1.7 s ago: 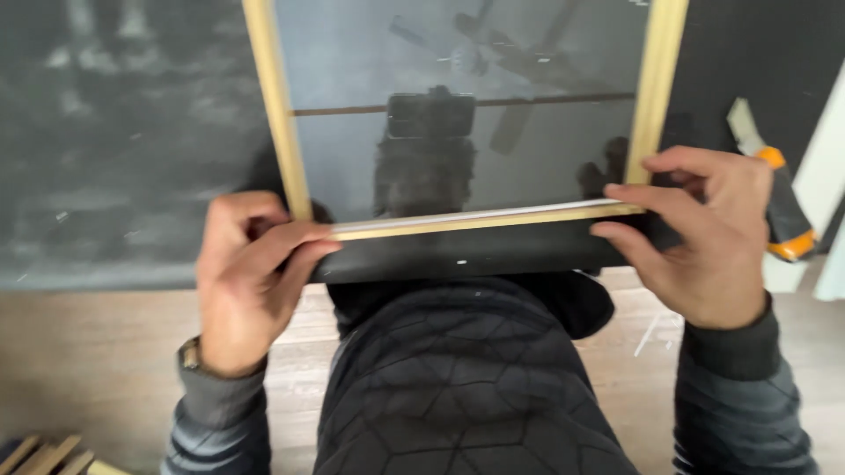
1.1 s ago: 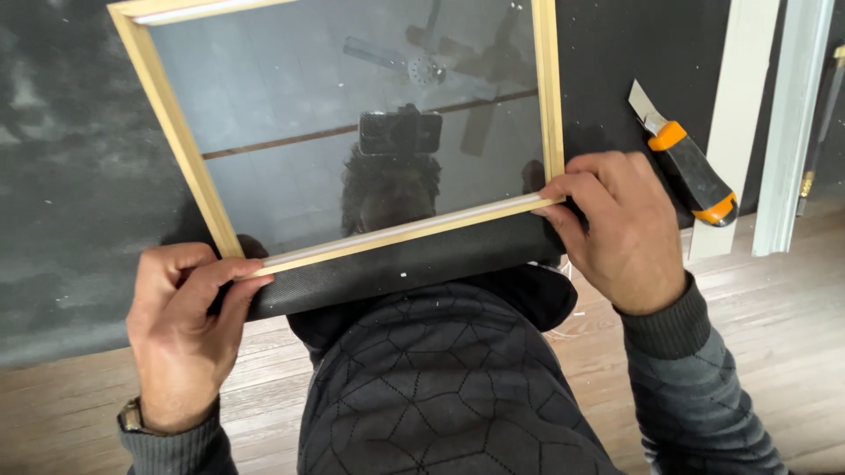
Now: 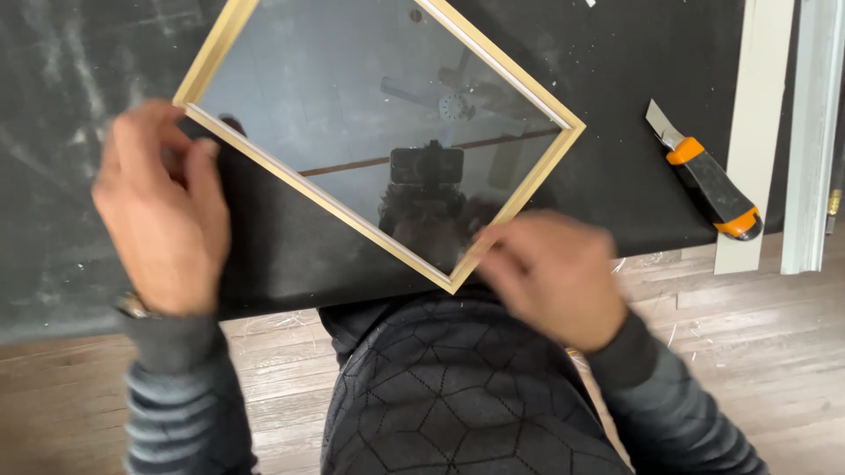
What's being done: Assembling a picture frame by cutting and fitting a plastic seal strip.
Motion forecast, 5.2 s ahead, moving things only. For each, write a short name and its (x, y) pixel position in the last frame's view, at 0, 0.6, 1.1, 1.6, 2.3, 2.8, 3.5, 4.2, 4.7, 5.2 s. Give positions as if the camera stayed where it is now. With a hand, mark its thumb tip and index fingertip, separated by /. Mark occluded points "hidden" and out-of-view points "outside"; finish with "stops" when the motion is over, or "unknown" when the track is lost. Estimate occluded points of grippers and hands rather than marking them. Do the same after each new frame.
wooden picture frame with glass: (385, 108) (359, 116) (390, 82) (378, 95) stops
long white plastic seal strip: hidden hidden hidden hidden (484, 229) (460, 282) (442, 310) (155, 426) (359, 413) (396, 370)
orange and black utility knife: (706, 175) (706, 175) (706, 175) (706, 175) (706, 175) (706, 175) (706, 175) (706, 175) (709, 167) (506, 320)
left hand: (212, 148)/(196, 131) (320, 208)/(265, 178) (294, 152)/(246, 123) outside (347, 262)/(347, 227) (334, 316)/(324, 302) (285, 336)/(276, 325) outside (334, 422)/(348, 392) (400, 376)/(411, 358)
right hand: (479, 249)/(496, 236) (513, 162)/(527, 158) (512, 158)/(530, 159) (551, 166)/(558, 159) (506, 256)/(517, 236) (577, 261)/(576, 247) (596, 293)/(598, 284) (618, 356)/(634, 356) (698, 197)/(732, 173) (513, 357)/(501, 342)

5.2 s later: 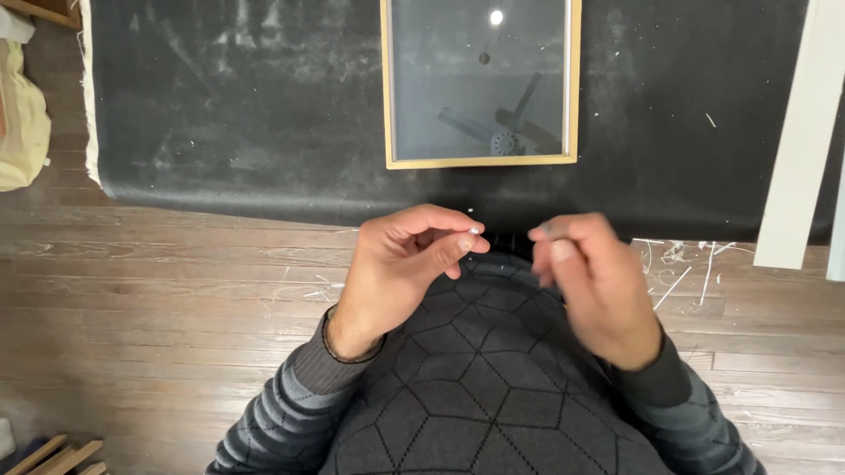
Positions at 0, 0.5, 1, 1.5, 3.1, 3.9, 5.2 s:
long white plastic seal strip: (462, 235) (436, 247) (427, 252) (425, 254) (443, 239) (384, 227) hidden
orange and black utility knife: (552, 235) (495, 241) (493, 242) (495, 241) hidden (564, 280) outside
left hand: (465, 238)/(476, 227) (457, 243)/(464, 230) (458, 246)/(463, 233) (459, 249)/(464, 235) (470, 262)/(470, 213) (396, 231)/(398, 220) unknown
right hand: (561, 240)/(551, 231) (488, 250)/(496, 247) (487, 246)/(494, 247) (493, 245)/(498, 248) (503, 267)/(513, 263) (527, 249)/(523, 250) outside

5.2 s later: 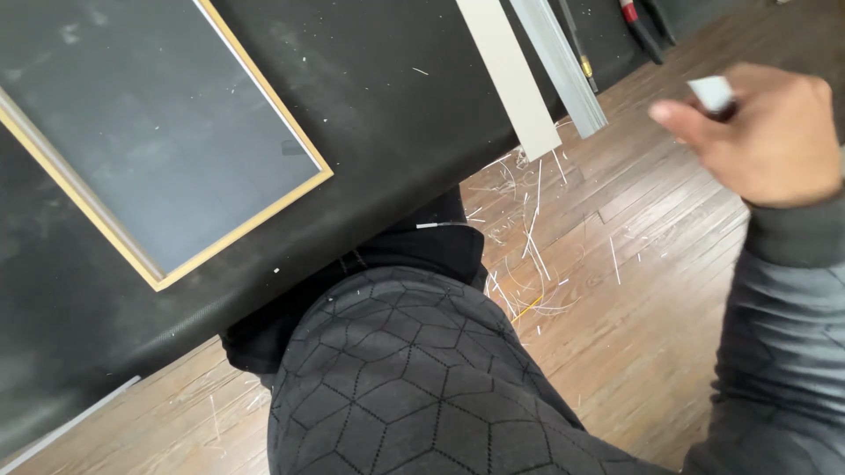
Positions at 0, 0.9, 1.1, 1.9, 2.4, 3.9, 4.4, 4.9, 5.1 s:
long white plastic seal strip: hidden hidden outside (356, 154) (337, 170) (376, 145) (307, 111) (323, 117) (329, 125)
orange and black utility knife: (716, 100) (455, 17) (455, 17) (455, 17) (455, 17) (455, 17) (420, 77) (381, 145) (364, 174)
right hand: (678, 104)/(703, 114) (268, 319)/(181, 250) (263, 308)/(219, 276) (372, 144)/(354, 140) (348, 163)/(328, 159) (483, 59)/(499, 41) unknown

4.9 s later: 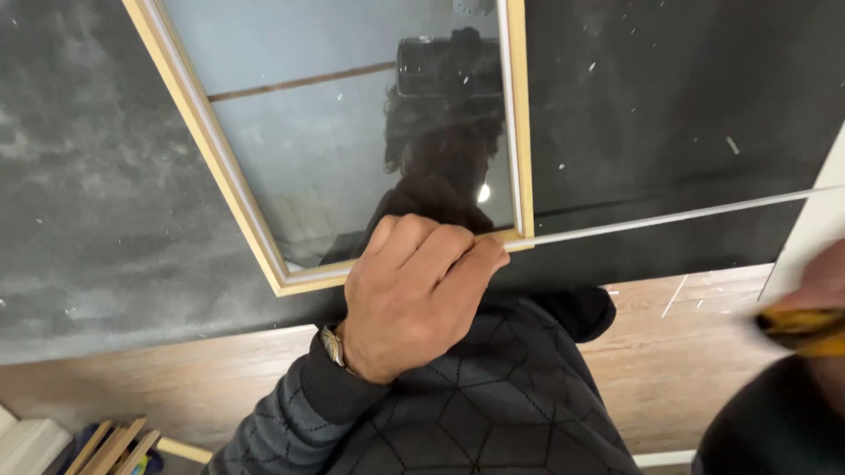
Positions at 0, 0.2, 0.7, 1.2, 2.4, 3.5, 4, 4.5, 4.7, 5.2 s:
wooden picture frame with glass: (354, 92) (354, 92) (354, 92) (354, 92) (354, 92) (354, 92) (355, 122) (295, 129) (268, 132) (231, 107)
long white plastic seal strip: (607, 230) (606, 242) (597, 239) (595, 243) (592, 240) (646, 229) (669, 270) (696, 266) (695, 231) (522, 235)
orange and black utility knife: (643, 293) (600, 323) (528, 314) (526, 318) (525, 316) (719, 254) (742, 312) (795, 311) (778, 298) (559, 314)
left hand: (495, 259)/(499, 243) (508, 266)/(497, 249) (508, 264)/(483, 251) (508, 262)/(484, 254) (505, 263)/(483, 248) (325, 158)/(334, 119) outside unknown

